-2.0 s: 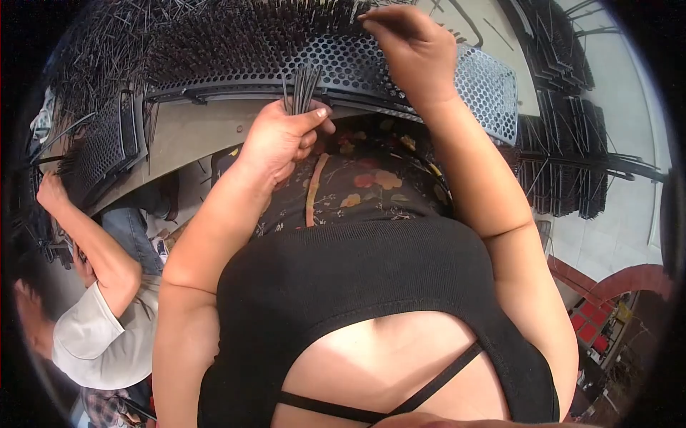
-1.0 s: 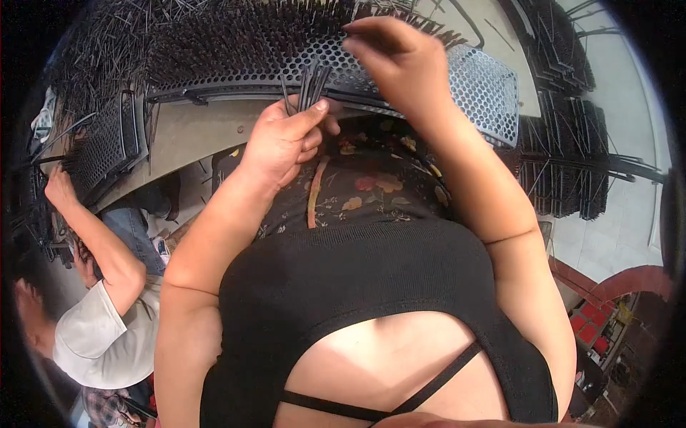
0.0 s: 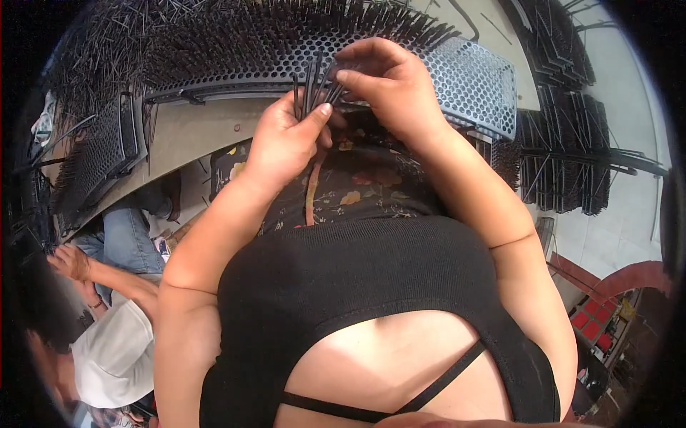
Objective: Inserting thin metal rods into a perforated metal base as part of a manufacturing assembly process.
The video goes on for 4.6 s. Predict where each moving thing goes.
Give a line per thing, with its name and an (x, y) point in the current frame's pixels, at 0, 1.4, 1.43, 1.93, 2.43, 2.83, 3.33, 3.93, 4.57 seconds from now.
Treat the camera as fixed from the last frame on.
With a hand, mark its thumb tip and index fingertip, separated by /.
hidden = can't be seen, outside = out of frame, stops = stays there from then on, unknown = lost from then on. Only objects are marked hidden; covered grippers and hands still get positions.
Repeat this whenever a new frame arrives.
bundle of thin dark metal rods: (313, 88) (309, 89) (310, 88) (316, 87) (326, 95) (329, 96) (327, 104) (331, 98) (468, 34)
left hand: (329, 106)/(330, 107) (321, 103)/(327, 107) (321, 102)/(327, 107) (326, 100)/(337, 103) (341, 111)/(352, 113) (338, 111)/(350, 115) (338, 119)/(348, 120) (341, 112)/(355, 116) (347, 127)/(350, 118)
right hand: (341, 73)/(342, 53) (381, 16)/(379, 4) (379, 14)/(377, 1) (379, 30)/(382, 9) (421, 34)/(418, 24) (436, 29)/(436, 20) (404, 23)/(403, 12) (407, 38)/(407, 21) (476, 34)/(484, 30)

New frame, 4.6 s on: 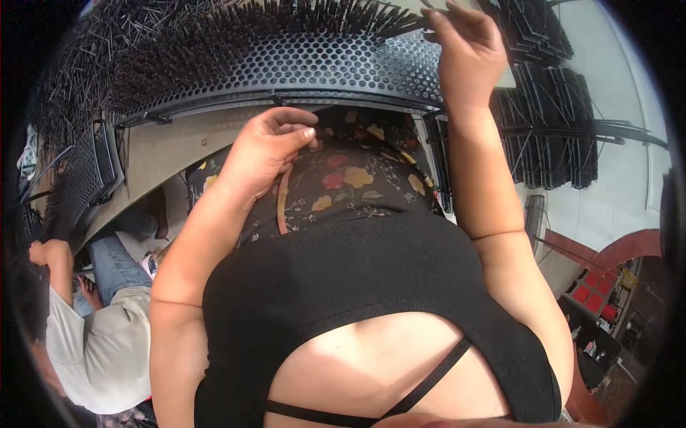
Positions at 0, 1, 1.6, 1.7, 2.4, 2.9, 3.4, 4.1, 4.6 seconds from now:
bundle of thin dark metal rods: (427, 15) (376, 18) hidden hidden hidden hidden hidden hidden hidden
left hand: (310, 128)/(313, 118) (310, 131)/(308, 114) (141, 110)/(133, 102) (89, 114)/(78, 110) unknown
right hand: (436, 14)/(444, 8) (387, 16)/(386, 3) (488, 33)/(492, 23) (500, 31)/(504, 20) (443, 53)/(450, 26) (446, 48)/(454, 27) (451, 48)/(458, 30) stops

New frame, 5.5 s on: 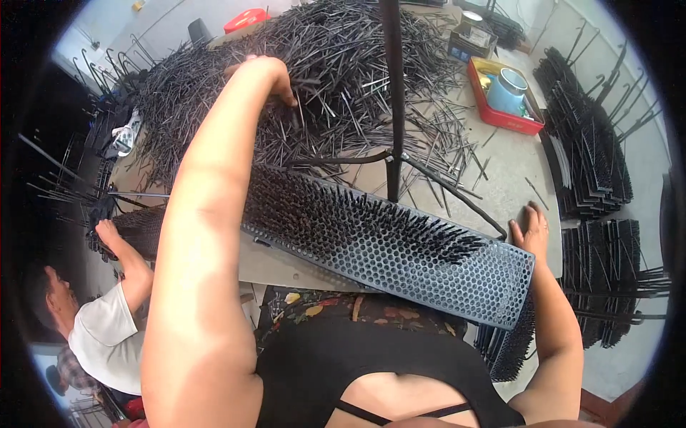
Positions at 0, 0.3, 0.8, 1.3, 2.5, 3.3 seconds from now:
handful of thin dark metal rods: hidden hidden (303, 65) (326, 68) (311, 60) (278, 62)
left hand: (282, 102)/(270, 70) (324, 78)/(299, 70) (308, 64)/(290, 65) (309, 74)/(288, 61) (280, 70)/(281, 50) (247, 72)/(246, 65)

